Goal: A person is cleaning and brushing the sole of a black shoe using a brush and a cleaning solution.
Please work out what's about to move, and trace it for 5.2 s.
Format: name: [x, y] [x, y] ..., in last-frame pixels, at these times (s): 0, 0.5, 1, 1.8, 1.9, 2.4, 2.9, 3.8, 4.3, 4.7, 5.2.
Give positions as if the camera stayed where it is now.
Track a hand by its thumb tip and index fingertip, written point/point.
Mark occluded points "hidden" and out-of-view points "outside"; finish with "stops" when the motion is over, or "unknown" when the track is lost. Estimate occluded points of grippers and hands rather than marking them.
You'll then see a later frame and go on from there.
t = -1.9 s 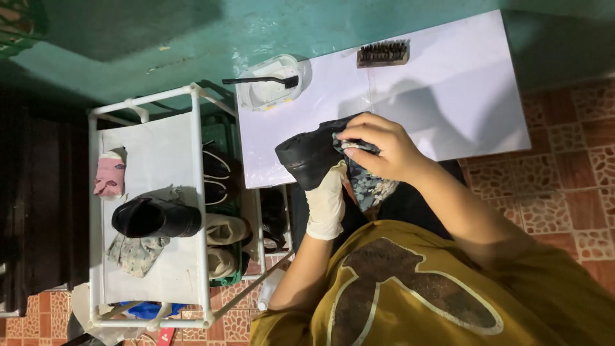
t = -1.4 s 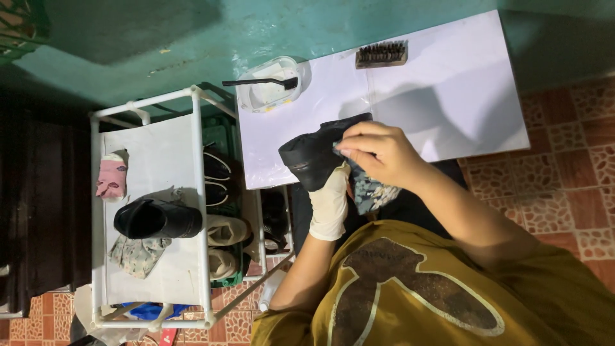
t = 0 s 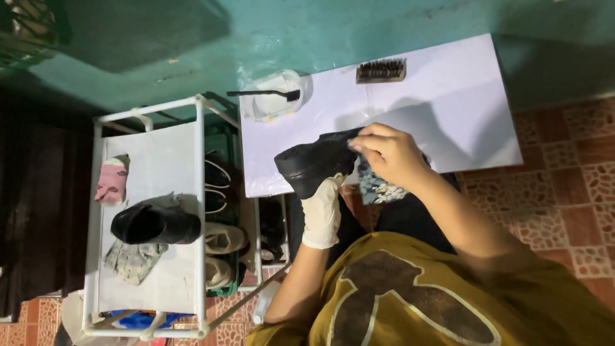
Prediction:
dark floral cloth: [381, 186] [366, 206] [372, 188] [372, 197] [377, 190] [369, 198] [365, 205] [389, 185] [376, 182] [360, 205] [372, 208]
left hand: [344, 176]/[333, 162] [351, 177]/[338, 167] [351, 179]/[338, 172] [350, 176]/[340, 178] [349, 175]/[339, 177] [351, 176]/[340, 178] [354, 176]/[342, 178] [349, 176]/[335, 177] [352, 176]/[338, 176] [355, 177]/[340, 177] [362, 183]/[345, 183]
right hand: [358, 143]/[353, 144] [346, 162]/[338, 168] [352, 143]/[348, 146] [349, 153]/[345, 156] [357, 146]/[354, 149] [350, 157]/[344, 161] [353, 166]/[341, 170] [374, 140]/[364, 144] [363, 144]/[353, 146] [346, 163]/[331, 167] [354, 166]/[342, 169]

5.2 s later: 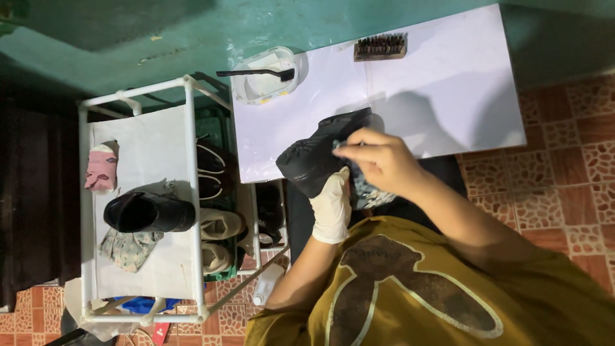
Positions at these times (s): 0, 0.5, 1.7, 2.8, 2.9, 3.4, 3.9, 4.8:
black leather loafer: [325, 147] [331, 147] [325, 147] [325, 141] [327, 148] [326, 153] [332, 154] [339, 150]
dark floral cloth: [368, 193] [377, 196] [369, 183] [367, 192] [375, 179] [368, 177] [375, 176] [385, 201]
left hand: [358, 167]/[340, 167] [363, 165]/[344, 165] [335, 178]/[331, 170] [336, 161]/[320, 142] [323, 163]/[313, 149] [326, 180]/[316, 172] [332, 165]/[335, 160] [352, 170]/[341, 148]
right hand: [350, 149]/[337, 153] [355, 153]/[345, 157] [350, 142]/[345, 149] [342, 147]/[342, 155] [353, 136]/[352, 140] [352, 135]/[349, 138] [360, 129]/[355, 134] [359, 159]/[356, 164]

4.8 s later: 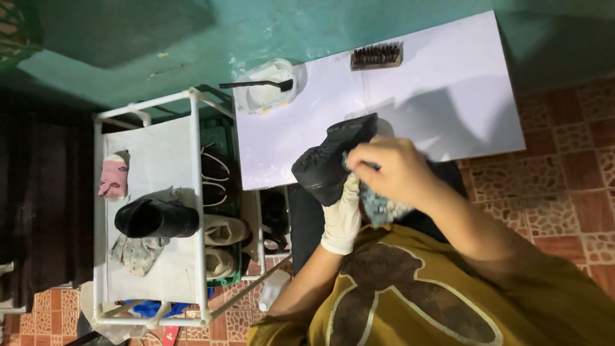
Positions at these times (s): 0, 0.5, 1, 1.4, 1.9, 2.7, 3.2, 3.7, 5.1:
black leather loafer: [338, 154] [341, 151] [333, 154] [322, 139] [321, 124] [309, 127] [328, 113] [314, 114] [321, 120]
dark floral cloth: [382, 205] [401, 173] [395, 165] [442, 140] [444, 142] [448, 129] [374, 148] [342, 156] [354, 148]
left hand: [351, 174]/[340, 152] [357, 175]/[349, 158] [350, 172]/[345, 165] [293, 158]/[317, 153] [282, 140]/[280, 128] [290, 166]/[274, 149] [294, 133]/[294, 134] [306, 162]/[255, 124] [308, 161]/[287, 142]
right hand: [357, 163]/[354, 168] [377, 128]/[375, 128] [372, 126]/[370, 123] [432, 97]/[433, 93] [433, 95]/[434, 93] [427, 119]/[432, 97] [361, 121]/[362, 108] [324, 138]/[324, 129] [346, 118]/[346, 109]

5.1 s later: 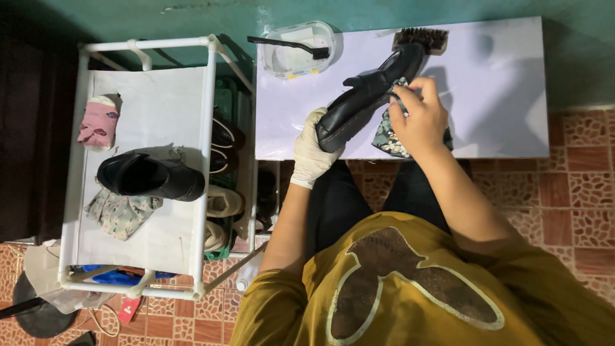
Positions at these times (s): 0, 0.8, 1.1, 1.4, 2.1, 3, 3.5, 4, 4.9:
black leather loafer: [369, 96] [371, 95] [371, 95] [372, 93] [369, 94] [390, 117] [391, 114] [369, 116] [382, 112]
dark floral cloth: [394, 132] [397, 138] [379, 153] [371, 163] [447, 113] [472, 130] [477, 125] [404, 135] [389, 162]
left hand: [344, 138]/[327, 114] [346, 141]/[331, 120] [346, 137]/[329, 112] [344, 136]/[326, 108] [346, 135]/[326, 108] [349, 146]/[348, 123] [367, 118]/[363, 98] [342, 104]/[368, 97] [317, 116]/[363, 99]
right hand: [392, 100]/[395, 90] [381, 104]/[379, 102] [364, 117]/[364, 117] [345, 131]/[345, 128] [386, 102]/[382, 102] [464, 101]/[463, 96] [466, 108]/[476, 94] [373, 112]/[371, 106] [386, 145]/[378, 135]

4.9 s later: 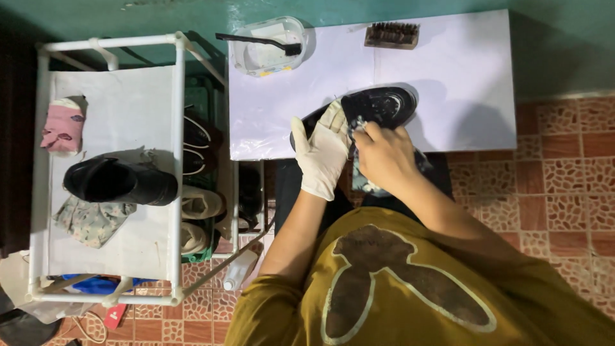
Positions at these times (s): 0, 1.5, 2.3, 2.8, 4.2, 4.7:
black leather loafer: [357, 113] [363, 129] [367, 133] [366, 134] [366, 125] [364, 126]
dark floral cloth: [367, 163] [377, 170] [422, 153] [432, 140] [406, 130] [401, 130]
left hand: [291, 120]/[338, 100] [353, 141]/[351, 123] [352, 142]/[351, 123] [349, 144]/[351, 123] [350, 145]/[341, 102] [356, 149]/[340, 104]
right hand: [364, 146]/[356, 137] [375, 153]/[367, 142] [422, 124]/[415, 112] [430, 109]/[416, 101] [397, 120]/[384, 113] [391, 120]/[378, 113]

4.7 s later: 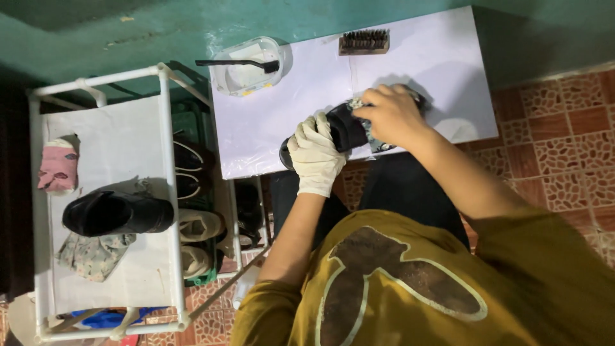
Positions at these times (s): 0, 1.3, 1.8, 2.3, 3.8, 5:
dark floral cloth: [382, 129] [381, 171] [396, 120] [394, 105] [386, 105] [394, 128]
left hand: [342, 152]/[320, 111] [338, 145]/[322, 110] [336, 148]/[319, 112] [340, 148]/[320, 112] [375, 149]/[340, 95] [376, 150]/[339, 98]
right hand: [372, 120]/[358, 115] [376, 141]/[375, 133] [396, 100]/[374, 101] [364, 88]/[367, 86] [376, 82]/[378, 63] [366, 111]/[368, 110]

